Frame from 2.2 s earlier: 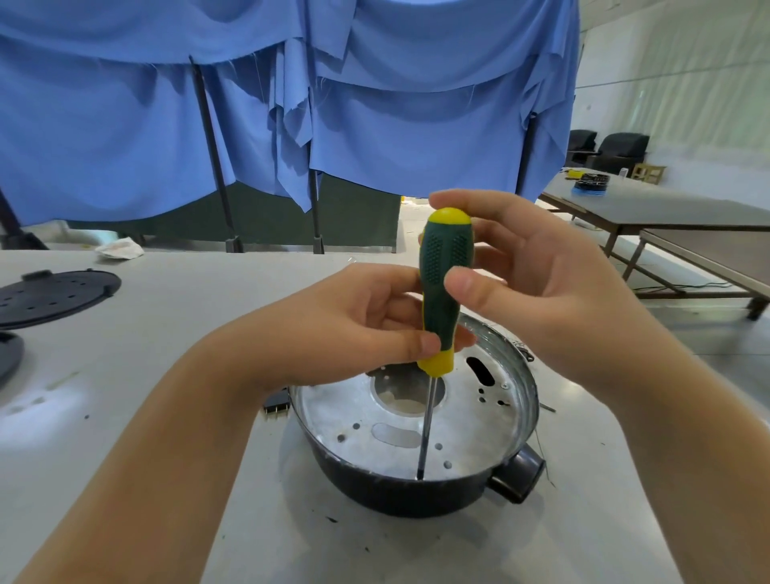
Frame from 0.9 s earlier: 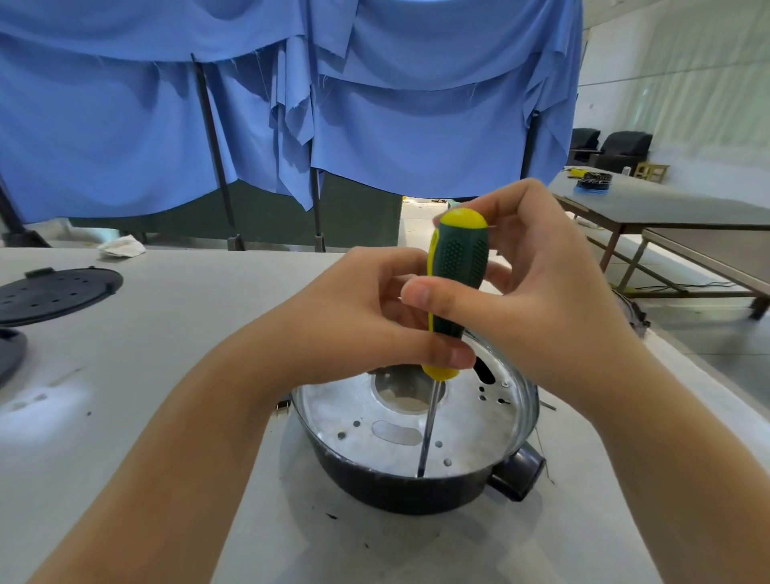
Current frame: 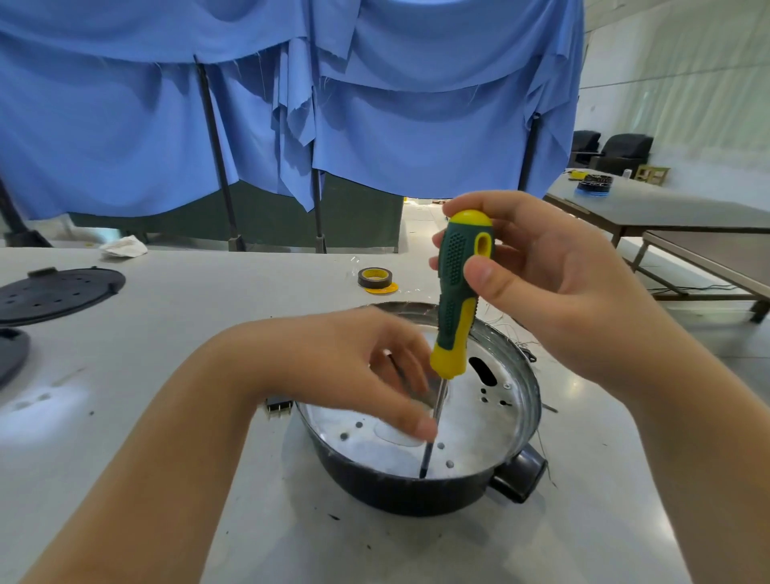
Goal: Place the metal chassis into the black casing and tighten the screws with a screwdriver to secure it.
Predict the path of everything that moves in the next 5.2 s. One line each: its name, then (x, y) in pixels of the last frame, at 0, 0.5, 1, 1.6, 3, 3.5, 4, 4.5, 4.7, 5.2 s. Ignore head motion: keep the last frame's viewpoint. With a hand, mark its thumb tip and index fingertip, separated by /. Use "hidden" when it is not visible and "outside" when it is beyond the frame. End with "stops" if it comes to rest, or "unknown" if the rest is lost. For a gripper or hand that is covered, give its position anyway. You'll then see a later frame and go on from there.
green and yellow screwdriver: (454, 328) (454, 327) (455, 328) (452, 325) (449, 333) (449, 330) (438, 330) (445, 328) (436, 329) (449, 328)
left hand: (444, 430)/(451, 385) (418, 486)/(399, 466) (420, 483)/(396, 464) stops
right hand: (454, 265)/(440, 213) (428, 266)/(457, 222) (476, 243)/(430, 202) (472, 228)/(436, 219) (418, 266)/(415, 212) (451, 257)/(423, 203) (439, 248)/(411, 209) (419, 256)/(436, 212) (442, 255)/(423, 212) (447, 242)/(458, 218)

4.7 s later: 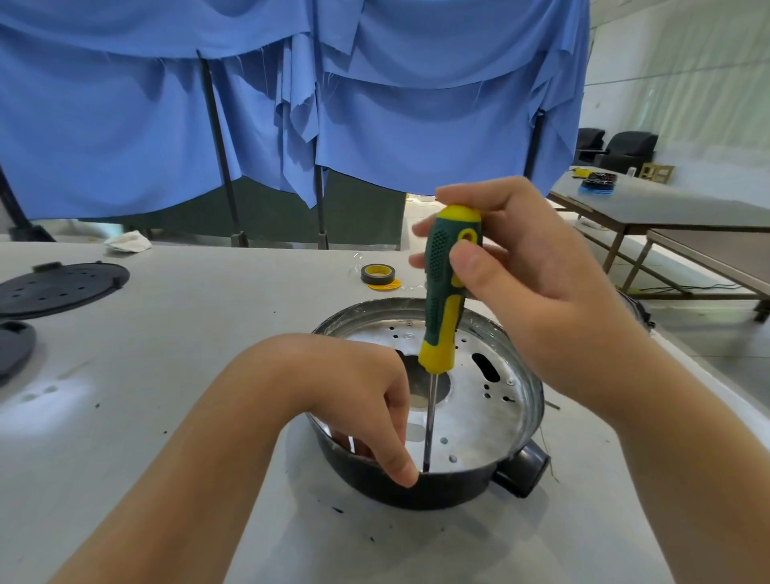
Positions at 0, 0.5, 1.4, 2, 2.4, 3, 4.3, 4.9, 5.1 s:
green and yellow screwdriver: (442, 323) (456, 323) (435, 326) (444, 325) (437, 325) (440, 326) (436, 326) (501, 293) (548, 313)
right hand: (449, 250)/(430, 206) (453, 237)/(464, 212) (426, 272)/(413, 204) (428, 259)/(419, 210) (422, 266)/(418, 208) (406, 258)/(424, 202) (402, 285)/(422, 213) (471, 244)/(479, 211) (501, 260)/(507, 231)

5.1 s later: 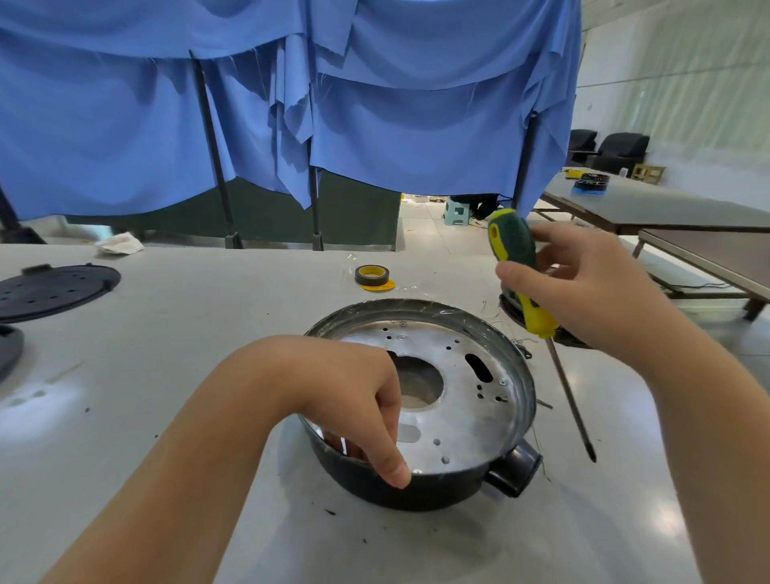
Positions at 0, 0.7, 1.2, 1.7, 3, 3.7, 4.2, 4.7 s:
green and yellow screwdriver: (537, 313) (591, 392) (585, 405) stops
round black casing with metal chassis: (415, 405) (412, 404) (403, 385) (403, 381) (414, 393) (405, 380) stops
left hand: (418, 478)/(391, 454) (413, 482)/(385, 458) (441, 450)/(408, 437) (425, 476)/(414, 426) (377, 454)/(377, 433) (435, 426)/(431, 434) (382, 430)/(397, 428) (387, 416)/(409, 418)
right hand: (492, 261)/(498, 232) (544, 363)/(557, 345) (540, 385)/(554, 363) (517, 383)/(518, 381) (522, 339)/(502, 338) (504, 325)/(488, 322) (505, 325)/(488, 322) (508, 331)/(490, 328)

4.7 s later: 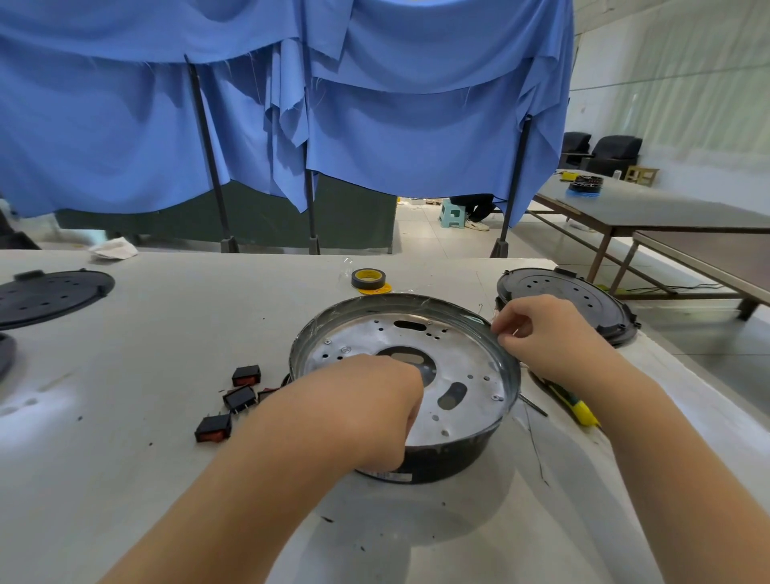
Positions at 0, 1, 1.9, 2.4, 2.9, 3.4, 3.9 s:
round black casing with metal chassis: (405, 387) (411, 381) (385, 296) (404, 305) stops
small metal nut: hidden hidden hidden (429, 290) (418, 300) (408, 309) hidden
left hand: (384, 422)/(407, 423) (435, 430)/(441, 427) (371, 231)/(378, 246) (359, 234)/(379, 245) stops
right hand: (505, 334)/(487, 332) (502, 358)/(494, 354) (469, 271)/(468, 263) (429, 293)/(432, 284) (403, 313)/(415, 305) (409, 324)/(411, 301) (410, 325)/(404, 312)

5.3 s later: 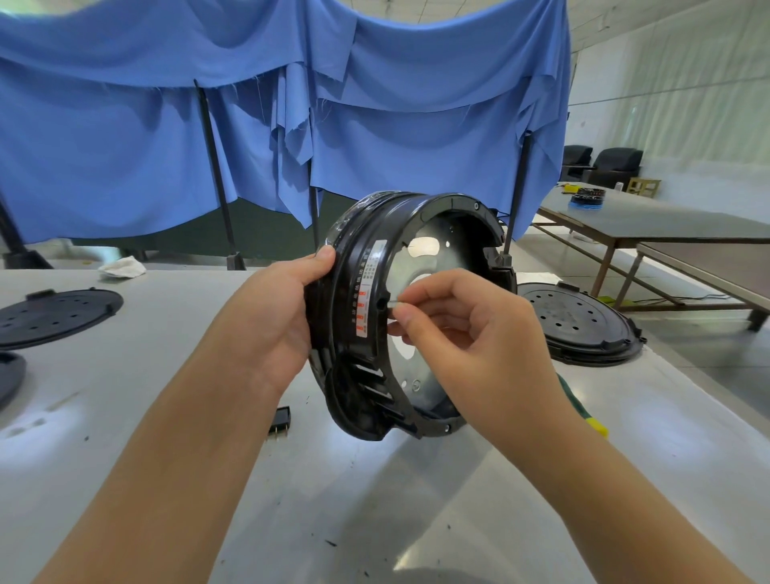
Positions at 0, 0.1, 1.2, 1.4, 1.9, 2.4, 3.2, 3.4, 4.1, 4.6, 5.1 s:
round black casing with metal chassis: (407, 315) (406, 316) (392, 319) (391, 318) (409, 326) (381, 290) (414, 371) (421, 389) (422, 413) stops
long metal screw: (541, 427) (541, 427) (541, 427) (541, 427) (541, 427) (541, 427) (541, 427) (541, 427) (541, 427) (541, 427) (523, 429)
left hand: (337, 249)/(368, 256) (338, 249)/(370, 255) (347, 254)/(365, 264) (347, 255)/(364, 265) (364, 257)/(383, 269) (348, 243)/(356, 257) (478, 358)/(468, 366) (487, 389)/(479, 391) (489, 478)/(481, 472) (490, 446)/(458, 471) (407, 457)/(385, 445)
right hand: (395, 312)/(398, 310) (393, 313)/(393, 308) (389, 321)/(403, 333) (389, 321)/(403, 334) (405, 342)/(416, 346) (393, 332)/(391, 341) (429, 449)/(420, 453) (459, 476)/(418, 467) (502, 481)/(444, 472) (503, 489)/(491, 514) (537, 413)/(538, 406)

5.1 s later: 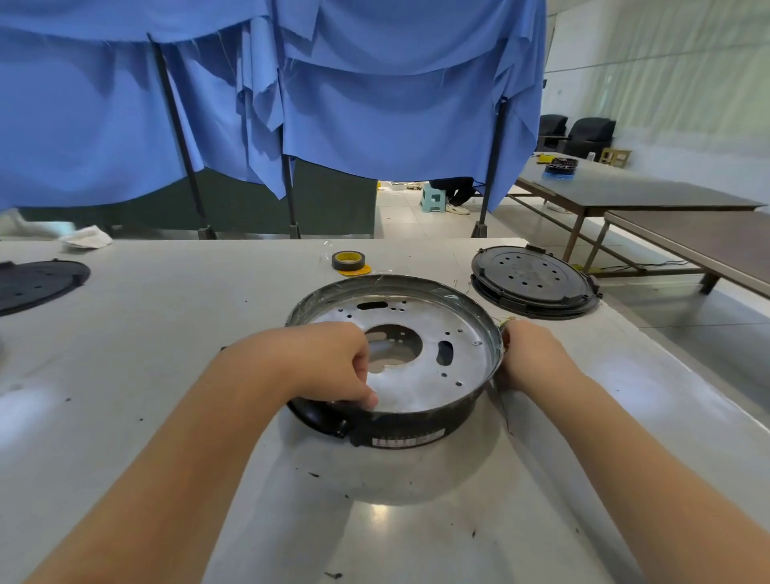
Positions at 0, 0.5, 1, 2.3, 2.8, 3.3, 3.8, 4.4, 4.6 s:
green and yellow screwdriver: (508, 321) (508, 321) (508, 321) (508, 321) (508, 321) (508, 321) (545, 355) (443, 270) (443, 244)
long metal screw: (483, 369) (464, 369) (446, 370) (397, 411) hidden hidden hidden hidden (400, 409)
left hand: (382, 398)/(362, 389) (409, 406)/(375, 397) (408, 404)/(378, 397) (396, 383)/(391, 398) (415, 401)/(408, 402) (418, 403)/(399, 405) (418, 400)/(394, 401) (407, 403)/(410, 407) (397, 403)/(421, 397)
right hand: (503, 361)/(503, 354) (508, 375)/(504, 371) (441, 350)/(443, 349) (386, 404)/(394, 392) (452, 327)/(465, 330) (515, 344)/(536, 341) (515, 344)/(522, 306) (426, 239)/(436, 196) (432, 218)/(442, 171)

